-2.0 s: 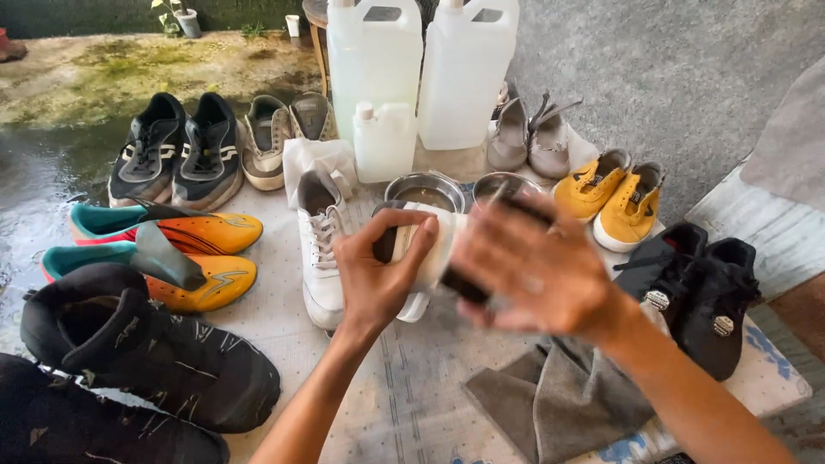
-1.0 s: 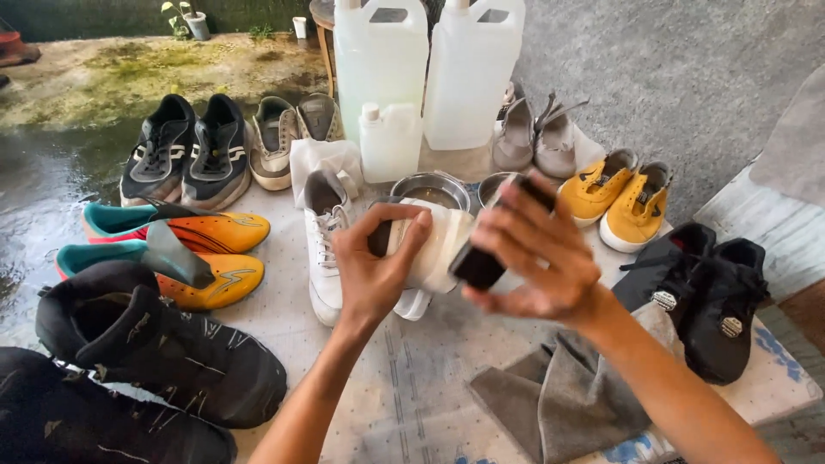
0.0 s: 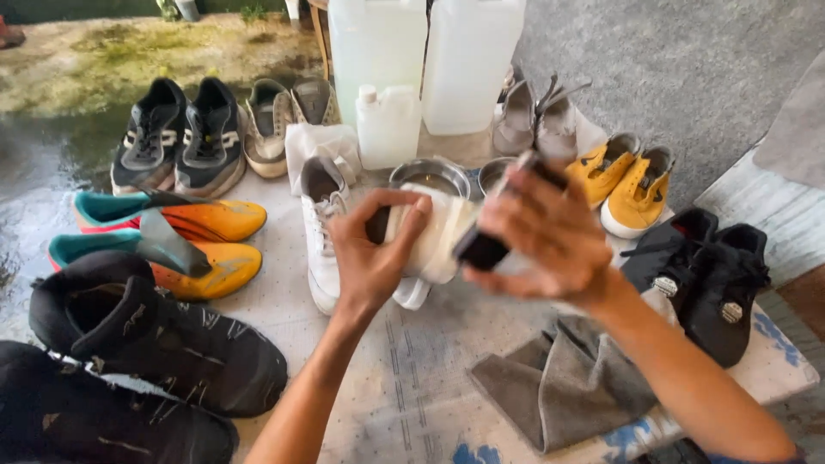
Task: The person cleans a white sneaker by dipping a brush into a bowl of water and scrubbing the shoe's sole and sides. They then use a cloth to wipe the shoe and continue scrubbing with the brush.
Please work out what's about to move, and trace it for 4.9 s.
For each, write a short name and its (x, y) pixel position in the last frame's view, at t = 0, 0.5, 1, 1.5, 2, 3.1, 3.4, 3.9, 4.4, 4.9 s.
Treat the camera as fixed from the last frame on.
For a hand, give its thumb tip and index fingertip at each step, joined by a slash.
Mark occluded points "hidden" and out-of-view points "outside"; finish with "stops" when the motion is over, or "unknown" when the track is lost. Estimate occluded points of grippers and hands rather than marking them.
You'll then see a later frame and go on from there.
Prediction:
white sneaker with dark heel: (420, 237) (438, 244) (426, 241) (405, 237) (400, 278) (378, 323) (386, 321) (411, 337) (409, 334) (414, 341)
black shoe brush: (509, 217) (506, 185) (494, 197) (469, 193) (481, 261) (453, 297) (456, 289) (469, 293) (471, 304) (480, 330)
left hand: (428, 202)/(425, 198) (450, 213)/(448, 208) (432, 210)/(430, 203) (398, 204)/(398, 202) (394, 266)/(395, 264) (365, 322)/(366, 326) (369, 324)/(369, 327) (409, 343)/(406, 343) (407, 344)/(404, 344) (410, 350)/(406, 350)
right hand: (463, 271)/(477, 228) (494, 238)/(481, 182) (502, 208)/(464, 181) (463, 204)/(450, 177) (469, 315)/(462, 235) (444, 368)/(465, 287) (442, 339)/(449, 286) (476, 347)/(448, 291) (472, 358)/(447, 301) (478, 368)/(458, 308)

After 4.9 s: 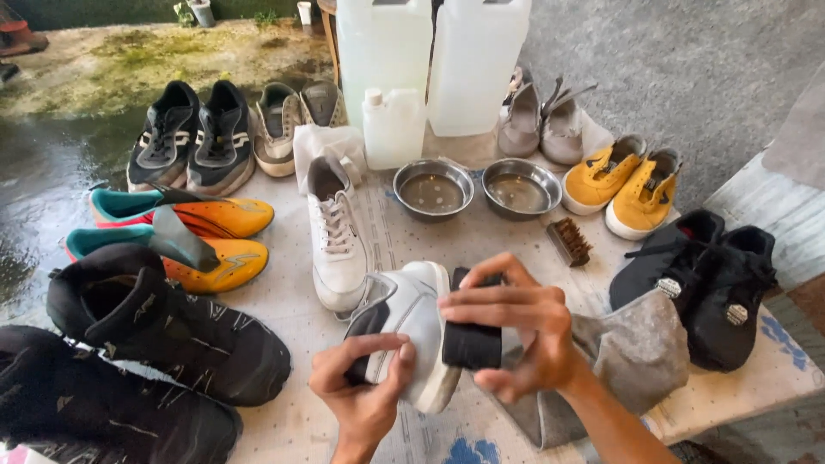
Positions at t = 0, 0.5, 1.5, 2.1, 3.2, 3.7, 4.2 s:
white sneaker with dark heel: (410, 333) (412, 328) (420, 323) (413, 318) (380, 320) stops
black shoe brush: (473, 322) (481, 349) (484, 370) (494, 310) (438, 338) (440, 330) (437, 337)
left hand: (405, 342)/(403, 342) (415, 335)/(413, 335) (422, 328)/(417, 328) (415, 322)/(412, 323) (364, 311)/(363, 314) (363, 306)/(361, 307) (363, 304)/(362, 307)
right hand: (471, 359)/(453, 300) (462, 385)/(464, 334) (455, 415)/(462, 351) (468, 374)/(472, 315) (414, 375)/(433, 315) (427, 370)/(429, 311) (426, 385)/(434, 299)

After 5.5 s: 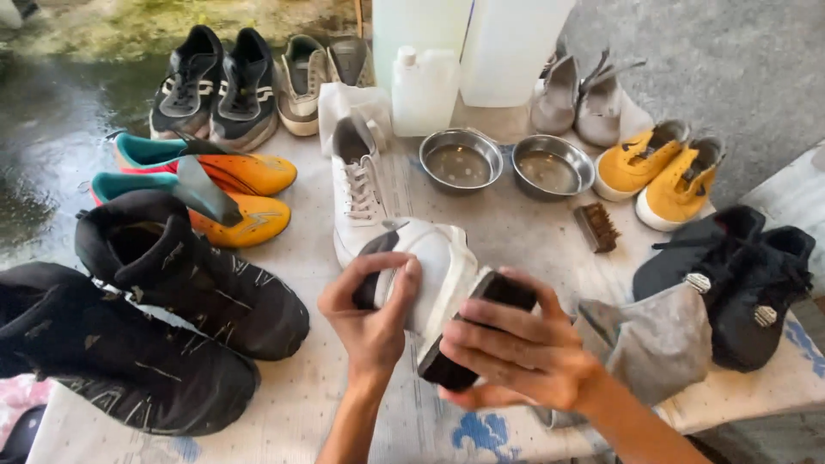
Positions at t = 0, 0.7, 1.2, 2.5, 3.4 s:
white sneaker with dark heel: (420, 278) (448, 238) (467, 209) (425, 241) (399, 269)
black shoe brush: (474, 330) (534, 221) (557, 173) (508, 205) (466, 270)
left hand: (409, 263)/(407, 263) (448, 201)/(445, 204) (477, 161)/(477, 164) (421, 206)/(414, 205) (383, 248)/(382, 247)
right hand: (445, 383)/(451, 319) (483, 277)/(515, 218) (499, 224)/(521, 174) (486, 237)/(493, 188) (444, 304)/(457, 242)

